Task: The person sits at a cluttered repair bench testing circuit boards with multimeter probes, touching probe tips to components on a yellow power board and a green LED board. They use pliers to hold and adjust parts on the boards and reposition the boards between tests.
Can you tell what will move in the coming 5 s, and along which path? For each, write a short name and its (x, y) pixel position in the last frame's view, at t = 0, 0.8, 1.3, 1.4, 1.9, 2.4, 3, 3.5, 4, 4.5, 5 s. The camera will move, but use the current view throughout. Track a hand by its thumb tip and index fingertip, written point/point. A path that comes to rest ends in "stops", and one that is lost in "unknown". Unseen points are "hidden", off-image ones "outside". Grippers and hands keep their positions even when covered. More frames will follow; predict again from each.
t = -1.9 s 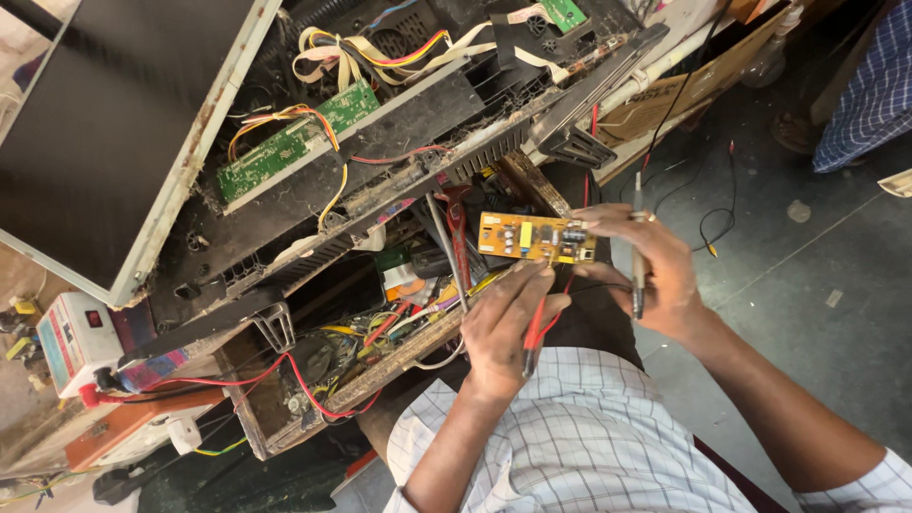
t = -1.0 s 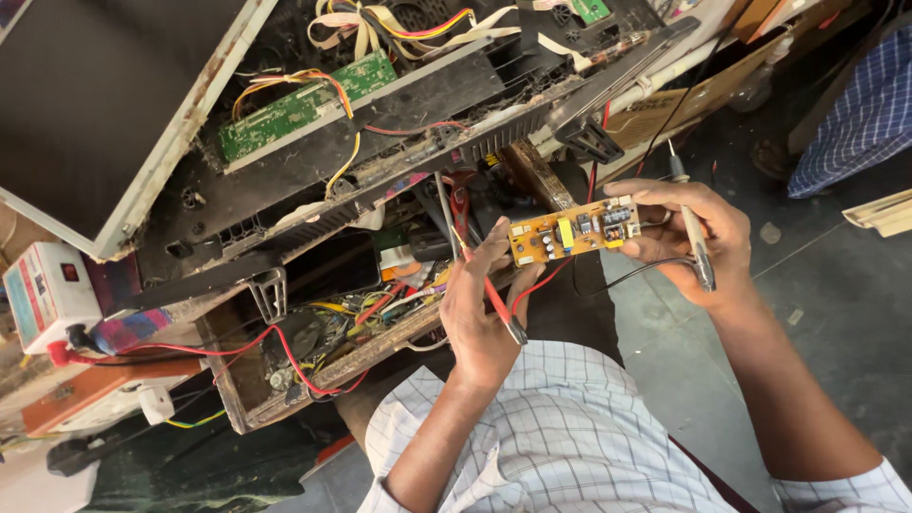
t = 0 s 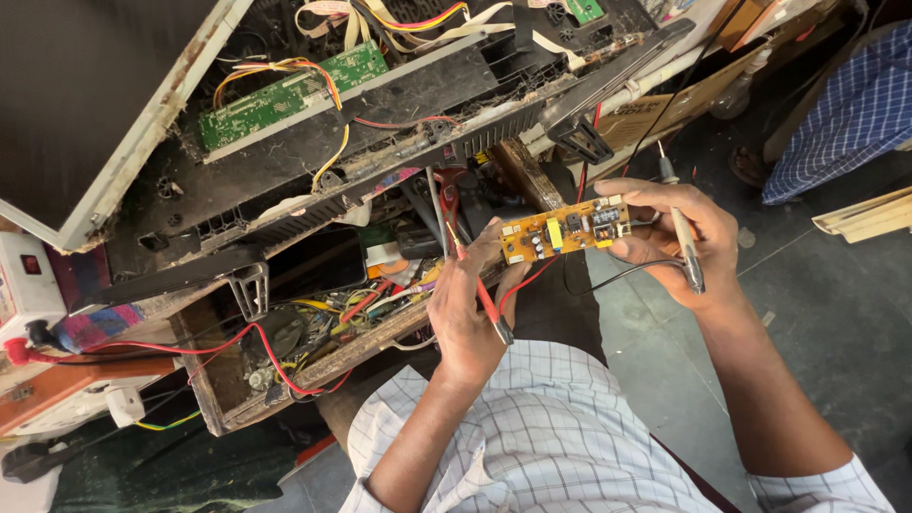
yellow power circuit board: (564, 231) (581, 226) (590, 225) (592, 225) (597, 229) (591, 230) (581, 257) (547, 373) (467, 401) (396, 383) (351, 371)
red test probe: (482, 292) (490, 287) (491, 286) (490, 285) (464, 288) (478, 296) (514, 362) hidden hidden hidden hidden
grey test probe with black lead: (680, 222) (704, 217) (713, 210) (715, 210) (731, 210) (716, 218) (676, 258) (621, 320) hidden hidden hidden
left hand: (520, 269)/(492, 238) (534, 268)/(503, 246) (542, 275)/(510, 241) (550, 275)/(509, 243) (530, 280)/(492, 243) (541, 282)/(507, 247) (495, 370)/(536, 326) (535, 394)/(548, 369) (468, 435)/(462, 397) (398, 413)/(398, 373) (340, 394)/(348, 352)
right hand: (614, 247)/(630, 198) (636, 242)/(652, 186) (641, 246)/(658, 177) (644, 244)/(660, 177) (660, 242)/(677, 174) (643, 243)/(660, 182) (607, 263)/(609, 226) (575, 356)/(549, 307) (597, 395)/(537, 392) (523, 249)/(495, 240) (527, 209)/(491, 197)

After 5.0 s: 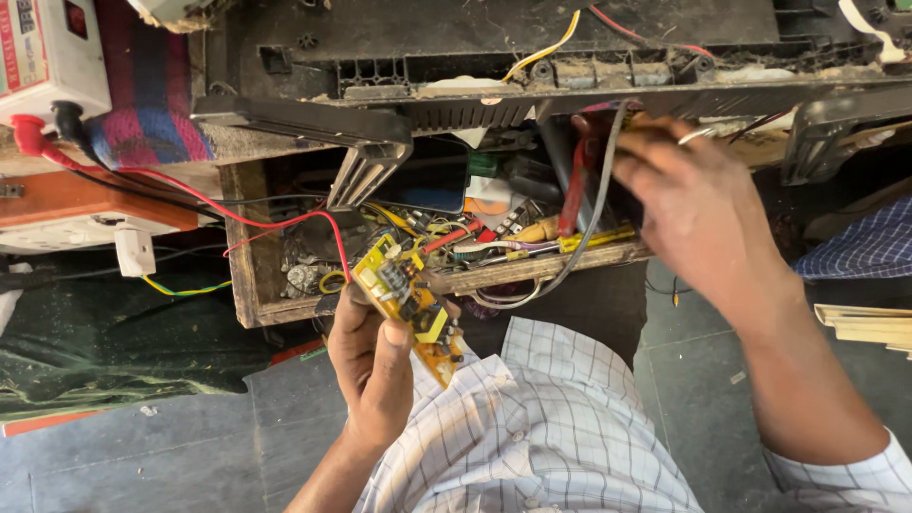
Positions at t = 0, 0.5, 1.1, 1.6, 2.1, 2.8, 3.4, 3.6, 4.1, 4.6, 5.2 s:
yellow power circuit board: (408, 306) (421, 299) (428, 299) (425, 299) (430, 294) (452, 272) (368, 311) (368, 438) (492, 263) (486, 227) (497, 229)
blue-handled long-nose pliers: hidden hidden hidden hidden (559, 175) (511, 208) (474, 271) (518, 349) (585, 363) (557, 355) (574, 346)
left hand: (395, 328)/(404, 282) (406, 315)/(414, 284) (418, 311)/(422, 286) (412, 312)/(418, 284) (421, 309)/(426, 281) (532, 302)/(452, 237) (448, 320)/(365, 277) (473, 446)/(347, 377) (469, 242)/(499, 219) (452, 211)/(483, 186) (456, 208)/(503, 184)
right hand: (649, 201)/(616, 172) (544, 230)/(524, 166) (548, 218)/(526, 166) (560, 167)/(522, 122) (585, 196)/(547, 135) (561, 259)/(509, 212) (622, 216)/(600, 181) (598, 379)/(605, 295) (580, 396)/(569, 394) (561, 393)/(535, 394) (568, 385)/(556, 378)

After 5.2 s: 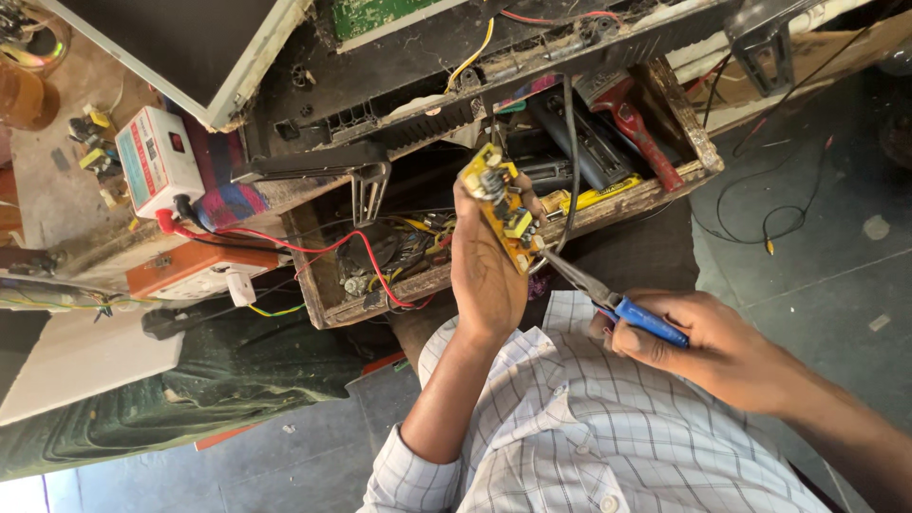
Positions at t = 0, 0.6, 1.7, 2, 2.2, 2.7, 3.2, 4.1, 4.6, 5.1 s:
yellow power circuit board: (503, 208) (533, 200) (541, 200) (541, 201) (543, 203) (544, 203) (548, 206) (543, 209) stops
blue-handled long-nose pliers: (618, 305) (633, 234) (634, 232) (633, 231) (633, 231) (631, 231) (639, 222) (626, 230) stops
left hand: (461, 199)/(500, 168) (512, 190)/(542, 185) (523, 196)/(552, 191) (524, 195)/(550, 195) (526, 197)/(549, 200) (524, 196)/(541, 216) (532, 225)/(538, 220) (525, 219)/(528, 204) stops
right hand: (616, 342)/(609, 340) (687, 270)/(677, 240) (684, 266)/(677, 239) (689, 264)/(680, 237) (690, 258)/(682, 230) (681, 249)/(677, 232) (696, 251)/(686, 225) (674, 270)/(666, 237) (677, 263)/(670, 236) (680, 261)/(673, 234)

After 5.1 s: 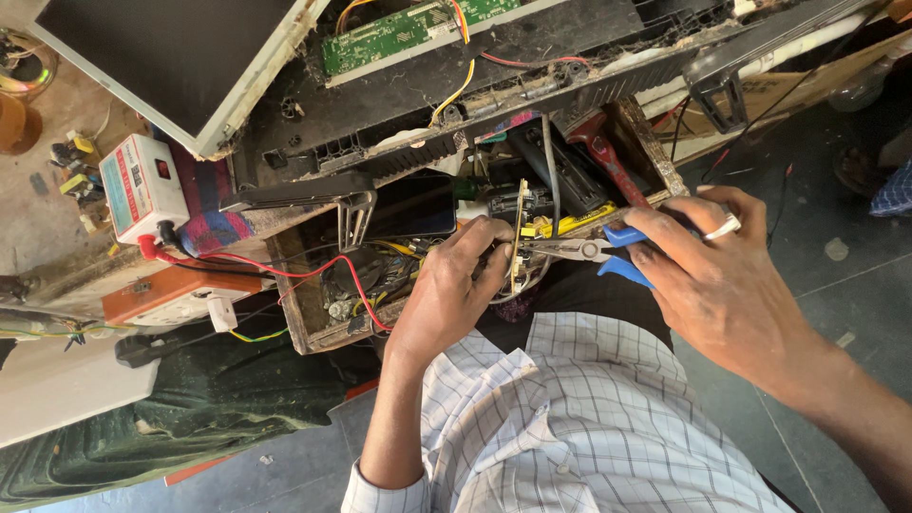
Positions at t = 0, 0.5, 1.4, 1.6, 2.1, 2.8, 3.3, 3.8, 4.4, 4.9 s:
right hand: (652, 285)/(645, 259) (642, 279)/(647, 257) (647, 282)/(648, 269) (650, 285)/(640, 267) (636, 286)/(636, 261) (630, 269)/(637, 237) (629, 267)/(627, 233) (630, 267)/(632, 241) (634, 266)/(635, 233) (640, 266)/(643, 241)

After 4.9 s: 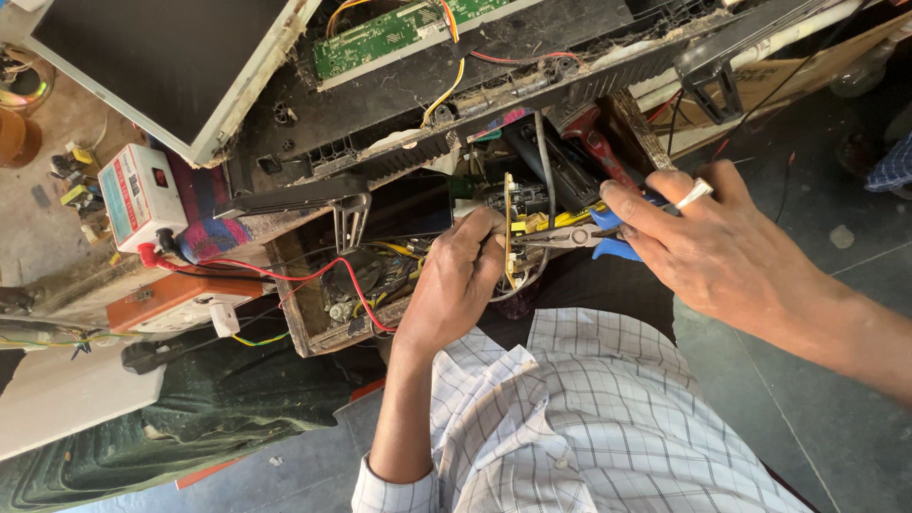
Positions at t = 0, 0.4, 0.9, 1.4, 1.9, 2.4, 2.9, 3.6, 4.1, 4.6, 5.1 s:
right hand: (639, 258)/(641, 233) (646, 264)/(648, 233) (649, 255)/(650, 223) (641, 252)/(641, 227) (649, 250)/(651, 231) (666, 245)/(653, 222) (632, 237)/(637, 212) (662, 240)/(638, 213) (661, 232)/(638, 205) (640, 222)/(623, 193) (658, 231)/(622, 212)

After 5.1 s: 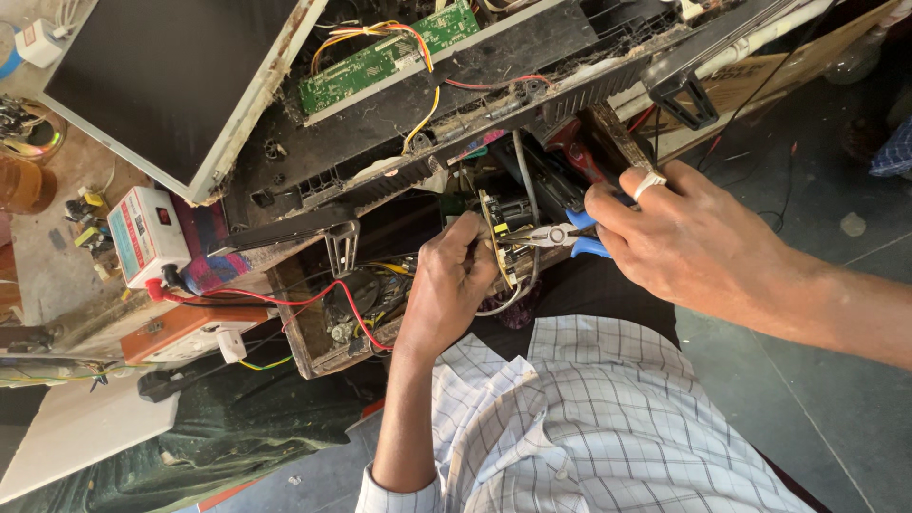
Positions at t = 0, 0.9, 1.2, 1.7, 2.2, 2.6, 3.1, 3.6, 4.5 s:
yellow power circuit board: (497, 238) (499, 233) (501, 236) (500, 237) (529, 236) (526, 238) (576, 244) (523, 221) (524, 217)
blue-handled long-nose pliers: (569, 235) (571, 236) (573, 237) (573, 235) (643, 219) (621, 183) (584, 177) stops
left hand: (486, 244)/(486, 246) (476, 261)/(484, 225) (476, 243)/(486, 244) (481, 258)/(492, 252) (506, 266)/(507, 257) (501, 259)/(504, 252) (570, 280)/(542, 281) (538, 246)/(504, 228) (524, 237)/(496, 204)
right hand: (647, 235)/(611, 219) (645, 245)/(618, 229) (645, 254)/(638, 236) (647, 254)/(639, 235) (697, 247)/(706, 231) (630, 229)/(663, 218) (594, 283)/(584, 246) outside outside

